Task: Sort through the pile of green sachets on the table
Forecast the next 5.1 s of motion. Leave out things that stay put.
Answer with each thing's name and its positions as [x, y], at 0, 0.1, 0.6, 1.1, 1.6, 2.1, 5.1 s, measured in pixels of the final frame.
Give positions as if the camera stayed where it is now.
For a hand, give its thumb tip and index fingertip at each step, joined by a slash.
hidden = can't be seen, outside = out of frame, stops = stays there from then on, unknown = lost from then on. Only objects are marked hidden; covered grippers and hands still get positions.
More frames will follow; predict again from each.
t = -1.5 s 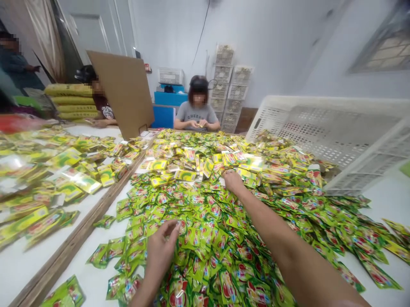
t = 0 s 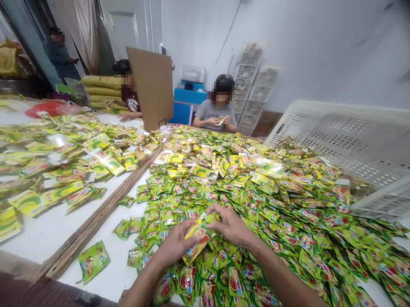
yellow printed carton: [196, 240] [196, 240] [184, 225] [183, 223] [191, 235] [196, 245] hidden
small yellow sachet: hidden hidden hidden [209, 189] [216, 214] [211, 222] hidden
left hand: [203, 236]/[206, 227] [203, 236]/[207, 226] [186, 217]/[183, 205] [184, 217]/[181, 205] [195, 229]/[193, 213] [203, 239]/[206, 224] [200, 214]/[189, 197]
right hand: [209, 225]/[207, 218] [208, 227]/[206, 223] [200, 183]/[198, 179] [213, 188]/[209, 189] [209, 213]/[207, 207] [205, 228]/[205, 216] [221, 180]/[224, 179]

